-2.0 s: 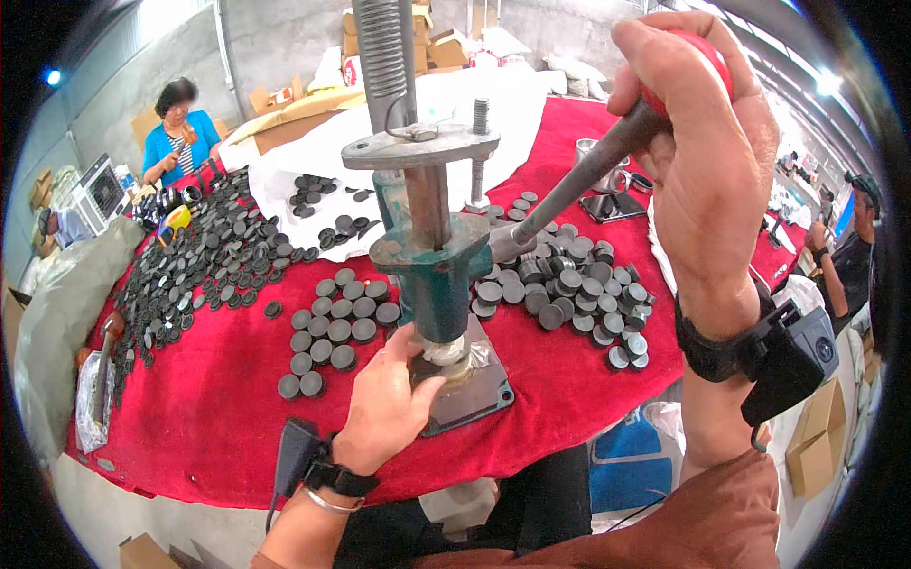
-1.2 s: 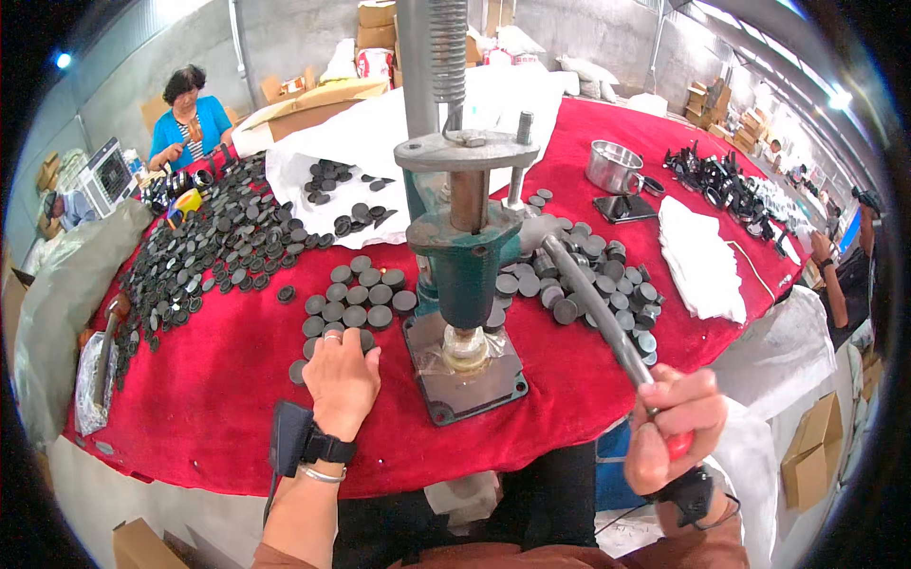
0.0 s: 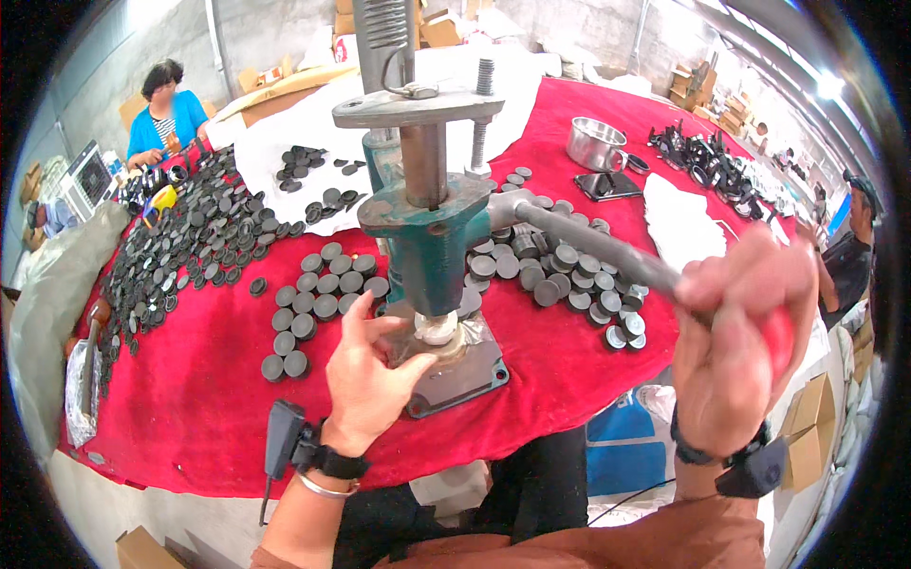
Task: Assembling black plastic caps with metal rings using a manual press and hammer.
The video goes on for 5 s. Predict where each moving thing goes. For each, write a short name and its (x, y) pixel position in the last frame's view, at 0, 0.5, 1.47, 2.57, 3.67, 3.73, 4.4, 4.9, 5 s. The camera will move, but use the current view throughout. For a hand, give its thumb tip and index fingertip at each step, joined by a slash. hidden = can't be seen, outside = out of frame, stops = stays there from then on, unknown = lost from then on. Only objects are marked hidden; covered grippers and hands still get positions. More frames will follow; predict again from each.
press lever with red knob: (626, 259) (580, 312) (633, 235) (591, 128) (566, 117) (576, 117) (572, 342) (616, 215) (601, 192)
black plastic cap: (349, 304) (357, 305) (419, 342) hidden hidden hidden hidden hidden hidden
black plastic cap: (376, 287) (376, 287) (376, 287) (376, 287) (407, 353) (408, 355) hidden hidden hidden
black plastic cap: (295, 364) (295, 364) (295, 364) (295, 364) (295, 364) (295, 364) (295, 363) (299, 373) (309, 376)
left hand: (425, 359)/(370, 299) (368, 322)/(344, 300) (443, 351)/(385, 300) (420, 409)/(404, 312) (428, 361)/(406, 311) (432, 358)/(411, 309) (323, 365)/(299, 335) (310, 385)/(296, 361) (322, 388)/(308, 362)
right hand: (707, 299)/(727, 293) (604, 434)/(638, 431) (712, 251)/(719, 243) outside outside outside (565, 494)/(591, 487) (717, 203)/(720, 129) (694, 171)/(678, 75)

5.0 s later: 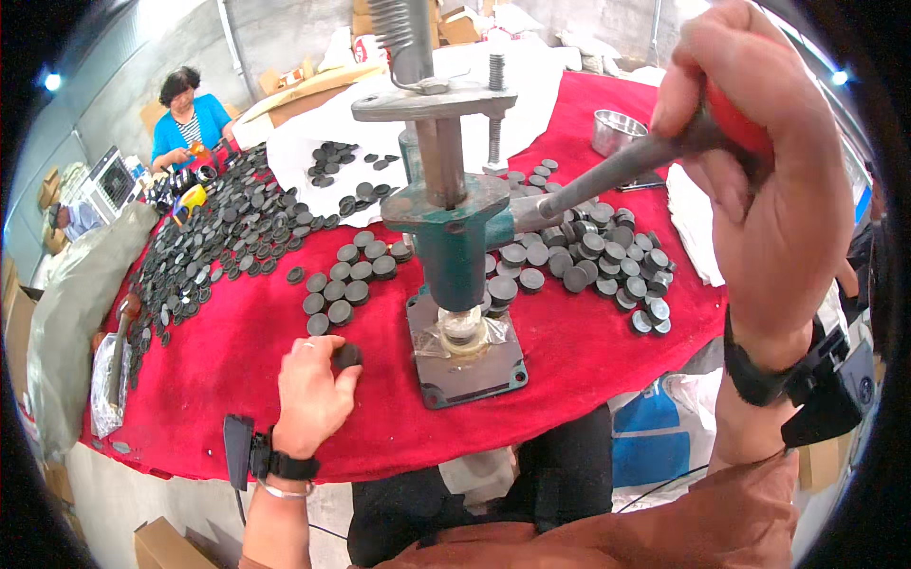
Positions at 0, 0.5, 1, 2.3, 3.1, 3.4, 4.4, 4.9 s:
press lever with red knob: (626, 165) (645, 160) (602, 318) (632, 268) (656, 223) (640, 176) (609, 270) (602, 297)
black plastic cap: (347, 357) (452, 338) hidden hidden hidden hidden hidden hidden
black plastic cap: (339, 312) (339, 312) (339, 312) (437, 339) hidden hidden hidden hidden
black plastic cap: (356, 292) (356, 292) (356, 292) (356, 292) (361, 290) (434, 349) (429, 338) hidden
left hand: (359, 371)/(346, 345) (466, 344)/(439, 296) (400, 352)/(368, 312) (461, 347)/(433, 324) (376, 297)/(354, 288) (435, 365)/(420, 320) (470, 348)/(411, 290) (321, 363)/(299, 342)
right hand: (707, 147)/(683, 62) (710, 148)/(689, 55) (604, 468)/(629, 457) (681, 378)/(718, 331) (734, 231)/(735, 212) (712, 148)/(702, 135) (715, 308)/(721, 332) (643, 436)/(684, 412)

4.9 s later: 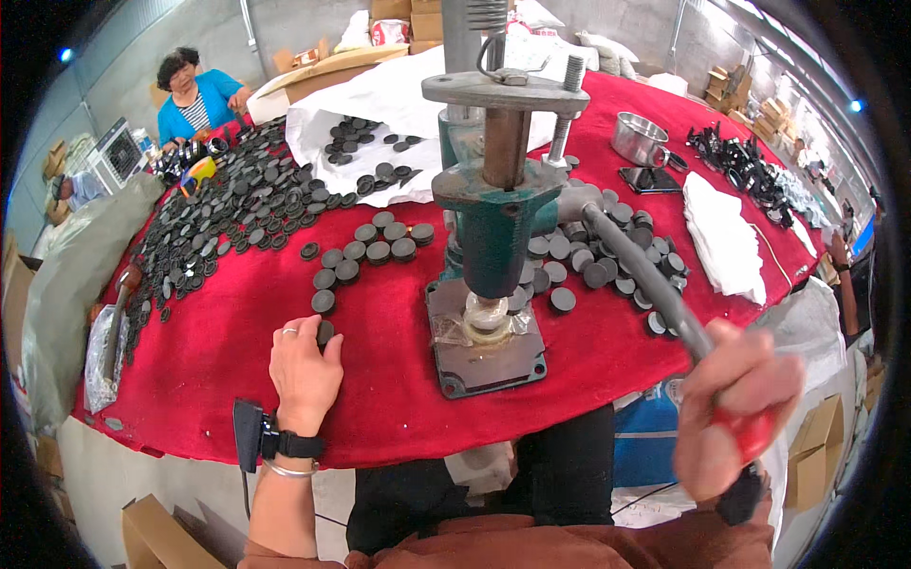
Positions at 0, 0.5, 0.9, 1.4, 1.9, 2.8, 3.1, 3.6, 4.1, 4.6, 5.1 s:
press lever with red knob: (655, 287) (699, 177) (703, 200) (645, 315) (700, 180) (652, 313) (659, 196) (607, 101) stops
black plastic cap: (325, 333) (480, 328) (506, 305) hidden hidden hidden hidden hidden hidden hidden hidden
black plastic cap: hidden hidden hidden hidden hidden hidden hidden hidden (428, 328) (428, 328) (390, 311)
black plastic cap: hidden hidden hidden hidden hidden hidden hidden hidden hidden (569, 295) (563, 277)
left hand: (338, 339)/(316, 316) (489, 345)/(449, 281) (508, 320)/(462, 260) (364, 306)/(337, 278) (347, 304)/(331, 278) (476, 342)/(416, 268) (426, 353)/(390, 299) (429, 365)/(429, 347) (431, 365)/(435, 352) (412, 343)/(409, 317) (389, 319)/(382, 297)
right hand: (687, 427)/(726, 405) (780, 162)/(764, 111) (804, 191)/(797, 171) (633, 448)/(669, 441) (791, 174)/(777, 158) (634, 450)/(667, 442) (718, 219)/(713, 204) (606, 240)/(598, 222) (559, 260)/(558, 236) (557, 297)/(565, 280) (559, 278)/(560, 266)

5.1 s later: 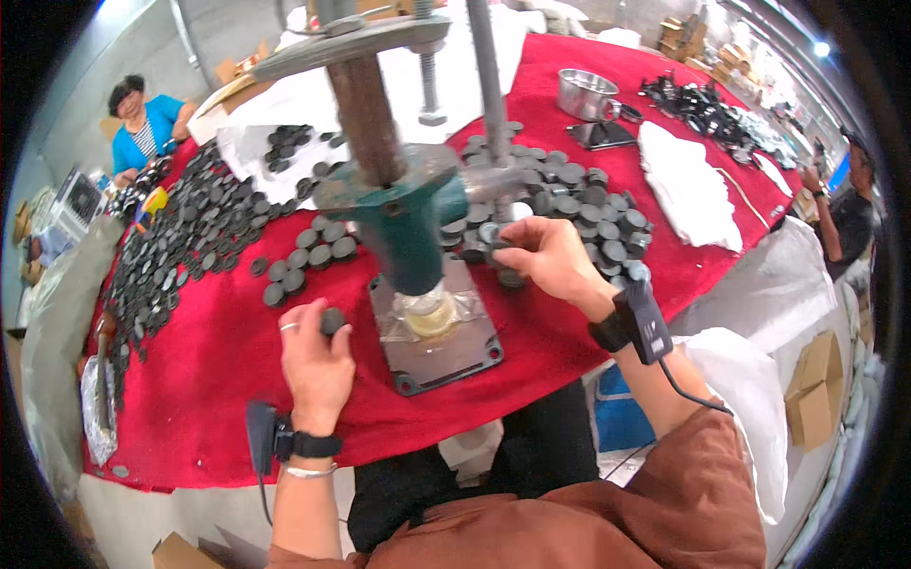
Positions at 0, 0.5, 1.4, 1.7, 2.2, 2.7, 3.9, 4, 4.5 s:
press lever with red knob: (487, 71) (487, 71) (487, 71) (487, 71) (487, 71) (487, 71) (495, 83) (508, 96) (550, 291)
black plastic cap: (332, 321) (333, 322) (333, 322) (333, 322) (331, 315) hidden (412, 314) (417, 312) hidden
black plastic cap: (501, 256) (502, 358) (497, 344) (494, 347) hidden hidden hidden hidden hidden
left hand: (335, 329)/(322, 309) (507, 385)/(487, 335) (481, 359)/(484, 337) (487, 365)/(491, 343) (342, 321)/(324, 297) (386, 261)/(378, 239) (435, 322)/(415, 272) (424, 323)/(399, 275) (394, 328)/(348, 272)
right hand: (495, 258)/(497, 245) (520, 339)/(500, 336) (562, 384)/(580, 336) (518, 386)/(499, 342) (517, 194)/(513, 170) (448, 228)/(450, 223) outside unknown

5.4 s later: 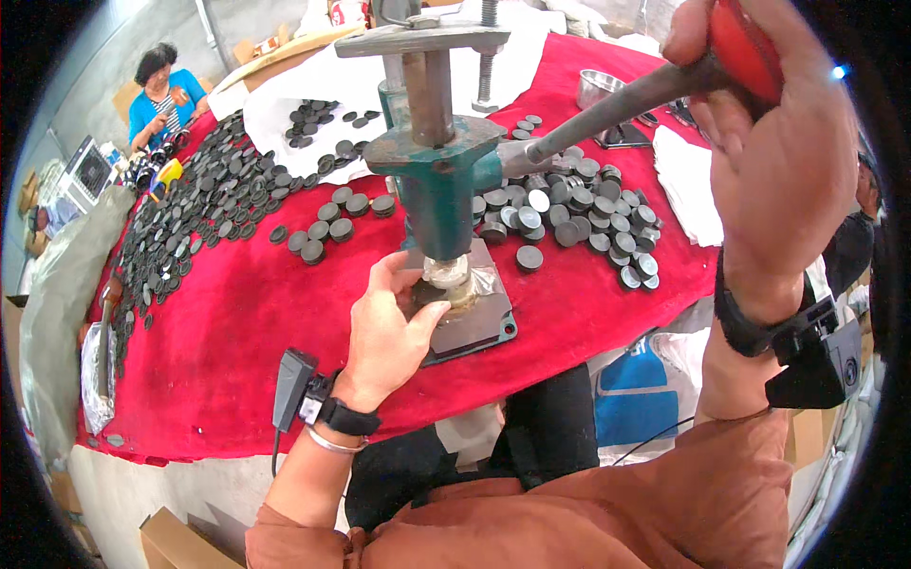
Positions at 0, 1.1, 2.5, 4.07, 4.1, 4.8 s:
press lever with red knob: (626, 105) (656, 153) (610, 216) (606, 249) (604, 241) (660, 156)
black plastic cap: (312, 252) (344, 261) hidden hidden hidden hidden
black plastic cap: (298, 242) (298, 242) (298, 242) (343, 276) (356, 289) (439, 282)
left hand: (441, 307)/(404, 256) (349, 275)/(322, 251) (354, 244)/(332, 222) (333, 276)/(313, 246) (352, 300)/(329, 262) (447, 303)/(410, 249)
right hand: (711, 72)/outside (745, 155)/(732, 130) (783, 342)/(735, 303) (659, 416)/(657, 395) (674, 411)/(668, 380) (819, 207)/(760, 211)

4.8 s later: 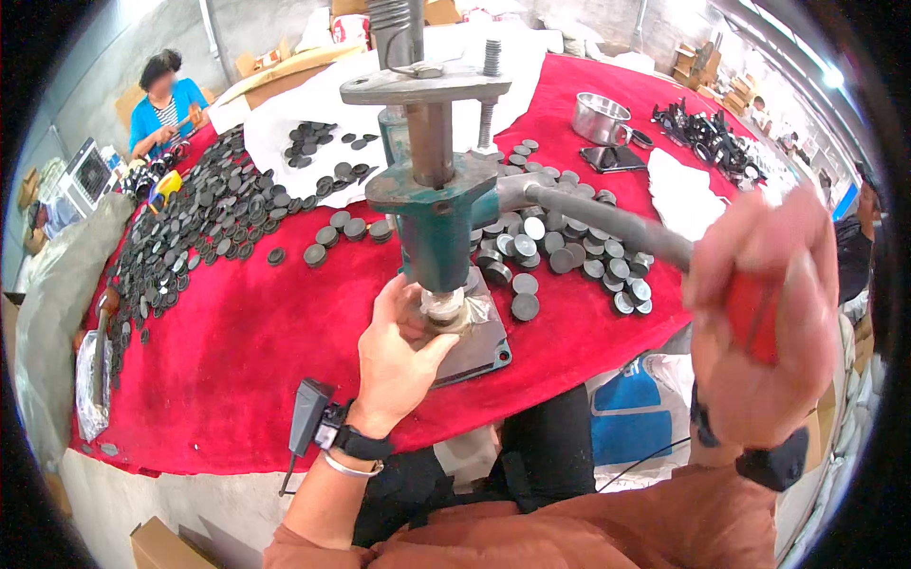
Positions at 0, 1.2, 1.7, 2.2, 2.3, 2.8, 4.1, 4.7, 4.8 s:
press lever with red knob: (633, 232) (609, 275) (570, 300) (573, 289) (587, 285) (641, 218) (591, 290) (605, 275) (627, 273)
black plastic cap: (315, 255) (433, 323) hidden hidden hidden hidden hidden hidden hidden
black plastic cap: (326, 236) (326, 236) (326, 236) (318, 246) (333, 262) (432, 327) hidden hidden hidden
black plastic cap: (379, 229) (379, 229) (379, 229) (379, 229) (379, 229) (379, 229) (338, 272) (370, 327) (409, 332)
left hand: (440, 335)/(404, 282) (446, 337)/(405, 289) (422, 318)/(378, 275) (323, 253)/(308, 237) (337, 274)/(318, 249) (443, 333)/(398, 287) (343, 292)/(339, 265) (378, 335)/(356, 292) (417, 348)/(389, 300)
right hand: (793, 266)/(736, 263) (742, 372)/(715, 335) (615, 439)/(622, 436) (612, 459)/(627, 444) (628, 453)/(644, 430) (789, 171)/(735, 180) (665, 428)/(676, 393) (720, 364)/(703, 337) (745, 349)/(719, 319)

